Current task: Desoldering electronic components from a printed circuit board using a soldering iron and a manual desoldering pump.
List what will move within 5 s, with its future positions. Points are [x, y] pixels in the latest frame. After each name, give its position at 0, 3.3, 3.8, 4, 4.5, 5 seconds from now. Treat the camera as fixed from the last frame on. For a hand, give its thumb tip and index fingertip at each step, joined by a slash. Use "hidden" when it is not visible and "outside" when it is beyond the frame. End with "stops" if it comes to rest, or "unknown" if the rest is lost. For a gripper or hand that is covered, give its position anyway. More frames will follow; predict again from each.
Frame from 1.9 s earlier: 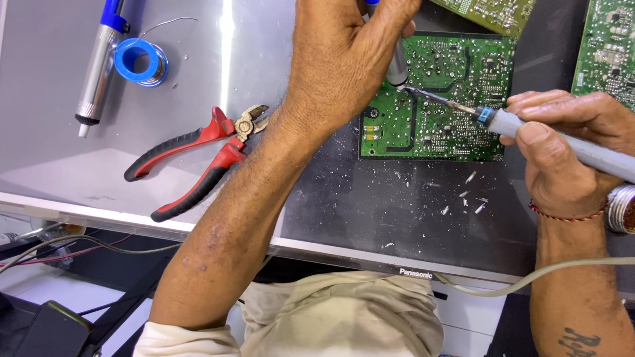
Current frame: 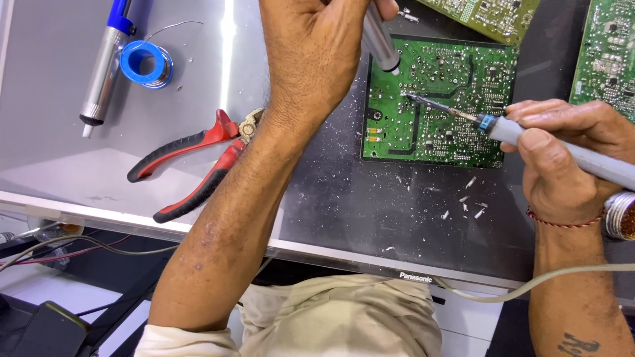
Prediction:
gray-handled soldering iron: [516, 134] [517, 133] [549, 134] [491, 88] [414, 67] [434, 116]
blue and silver desoldering pump: [369, 18] hidden [289, 21] [285, 18] [258, 9] outside
right hand: [532, 135]/[538, 126] [530, 135]/[539, 124] [547, 147]/[507, 120] [411, 140]/[473, 91] [346, 126]/[392, 77] [375, 159]/[415, 119]

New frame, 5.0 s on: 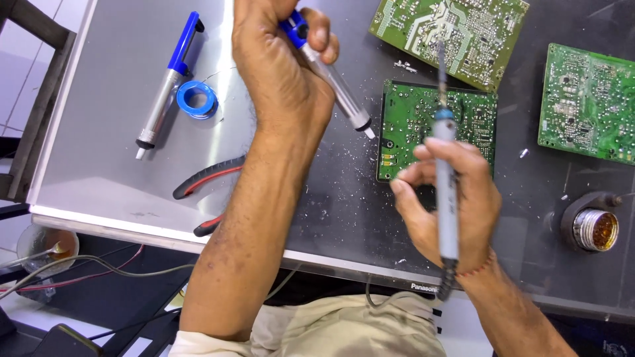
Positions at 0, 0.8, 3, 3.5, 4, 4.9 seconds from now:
gray-handled soldering iron: [444, 144] [588, 147] [509, 159] stops
blue and silver desoldering pump: [313, 57] [393, 55] [412, 75] [368, 68] [368, 33] [430, 82]
left hand: [298, 8]/[276, 7] [377, 13]/[365, 33] [426, 48]/[422, 56] [336, 14]/[354, 32] outside [446, 52]/[443, 62]
right hand: [396, 178]/[432, 146] [627, 190]/[599, 135] [529, 158]/[521, 152] [527, 159]/[522, 151] [522, 160]/[519, 151] [528, 159]/[521, 151]

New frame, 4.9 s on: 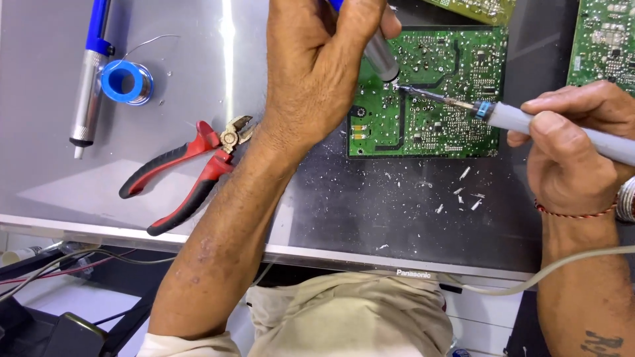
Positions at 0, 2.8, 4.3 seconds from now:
blue and silver desoldering pump: [364, 30] [353, 36] [359, 40]
left hand: outside outside/[372, 27] outside/[375, 20]

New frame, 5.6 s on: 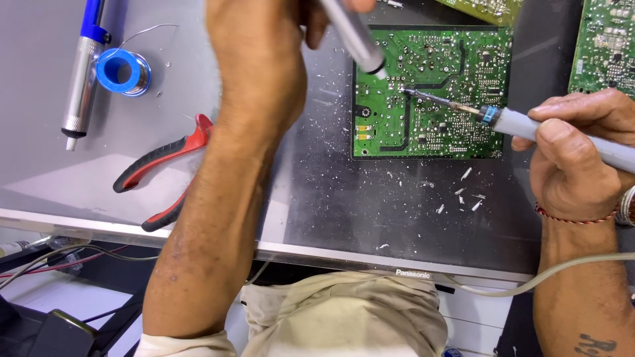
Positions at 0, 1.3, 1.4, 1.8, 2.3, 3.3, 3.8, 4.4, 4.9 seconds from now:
blue and silver desoldering pump: [335, 12] outside outside [374, 21] [377, 33] [374, 15] [355, 9] [361, 19] [339, 18]

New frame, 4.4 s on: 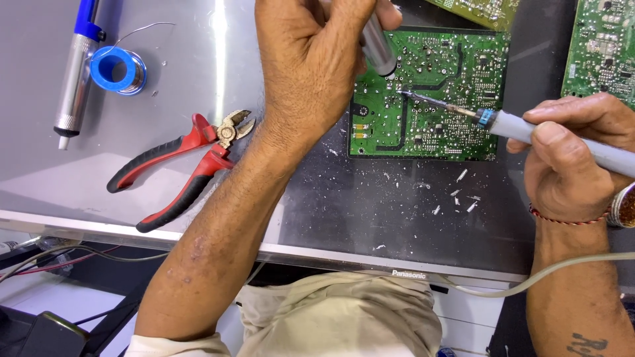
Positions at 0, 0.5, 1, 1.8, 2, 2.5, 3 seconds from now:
blue and silver desoldering pump: [365, 22] [343, 21] [271, 41] [258, 25] [254, 7] [334, 7] [373, 31]
left hand: outside/[378, 11] outside/[369, 7] outside outside outside outside/[341, 9] outside

